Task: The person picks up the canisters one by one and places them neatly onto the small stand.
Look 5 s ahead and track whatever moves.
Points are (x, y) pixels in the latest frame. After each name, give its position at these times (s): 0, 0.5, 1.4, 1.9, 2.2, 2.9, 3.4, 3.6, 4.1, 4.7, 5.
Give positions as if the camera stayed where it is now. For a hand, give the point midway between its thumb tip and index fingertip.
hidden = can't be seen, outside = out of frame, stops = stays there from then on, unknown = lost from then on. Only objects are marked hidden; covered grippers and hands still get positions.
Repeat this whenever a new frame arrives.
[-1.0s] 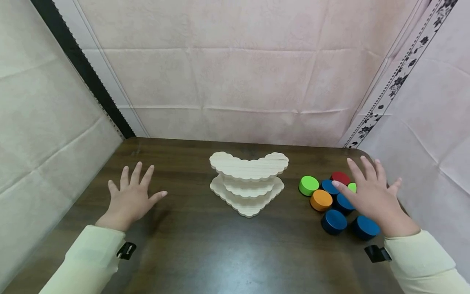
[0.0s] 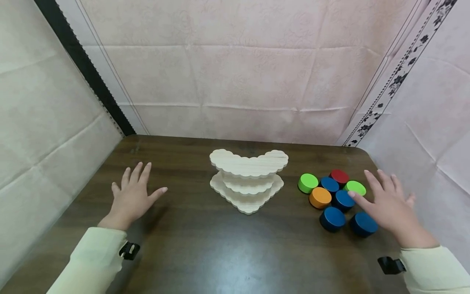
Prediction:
blue round canister: (363, 225) (363, 225) (363, 225) (362, 222) (362, 222) (364, 215) (350, 202) (340, 195) (314, 180) (286, 169) (267, 160)
left hand: (157, 174) (169, 169) (204, 158) (213, 157) (215, 158) stops
right hand: (356, 180) (358, 194) (359, 211) (355, 218) (356, 220) (359, 214) (344, 202) (332, 195) (307, 178) (281, 167) (261, 159)

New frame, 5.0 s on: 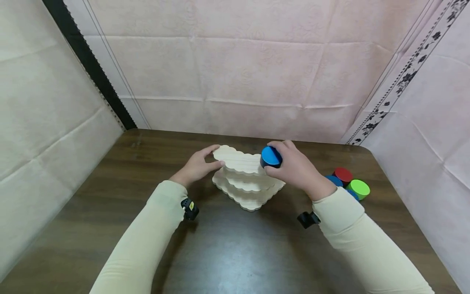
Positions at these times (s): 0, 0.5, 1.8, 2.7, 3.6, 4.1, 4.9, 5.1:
blue round canister: (271, 158) (244, 146) (220, 148) stops
right hand: (265, 156) (239, 145) (217, 145) (250, 151) (316, 171) (331, 188) (335, 210) (335, 213)

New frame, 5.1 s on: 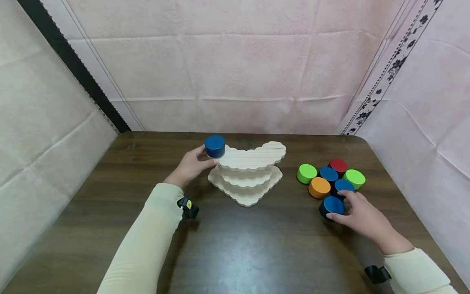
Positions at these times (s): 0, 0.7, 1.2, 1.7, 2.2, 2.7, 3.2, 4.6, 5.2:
blue round canister: (332, 207) (332, 208) (332, 207) (330, 204) (321, 198) (308, 182) (285, 165) (238, 148) (233, 148)
right hand: (331, 205) (331, 209) (329, 208) (326, 205) (318, 198) (306, 182) (284, 166) (237, 150) (232, 150)

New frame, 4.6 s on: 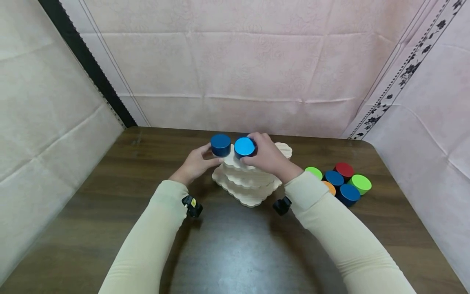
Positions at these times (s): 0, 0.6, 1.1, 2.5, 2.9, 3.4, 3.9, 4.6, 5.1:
orange round canister: (330, 188) (330, 188) (330, 188) (330, 188) (330, 188) (330, 188) (325, 193) (320, 193) (318, 192)
right hand: (243, 150) (238, 150) (240, 146) (310, 177) (316, 182) (322, 189) (321, 190) (318, 191) (315, 193)

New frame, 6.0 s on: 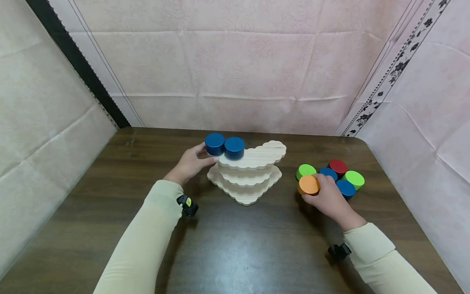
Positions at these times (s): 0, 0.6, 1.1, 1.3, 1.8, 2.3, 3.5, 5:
orange round canister: (308, 185) (300, 172) (287, 159) (281, 156) (268, 151) (256, 149) stops
right hand: (306, 186) (298, 173) (285, 161) (279, 158) (265, 153) (253, 151) (252, 149) (312, 166)

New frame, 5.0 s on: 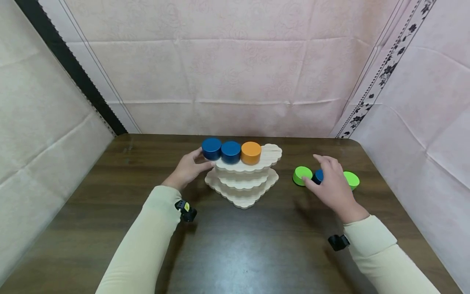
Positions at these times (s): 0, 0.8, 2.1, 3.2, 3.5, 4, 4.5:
blue round canister: (339, 188) (339, 188) (340, 189) (339, 189) (338, 186) (328, 177) (318, 165)
right hand: (307, 167) (328, 178) (339, 189) (337, 189) (334, 187) (326, 177) (314, 165)

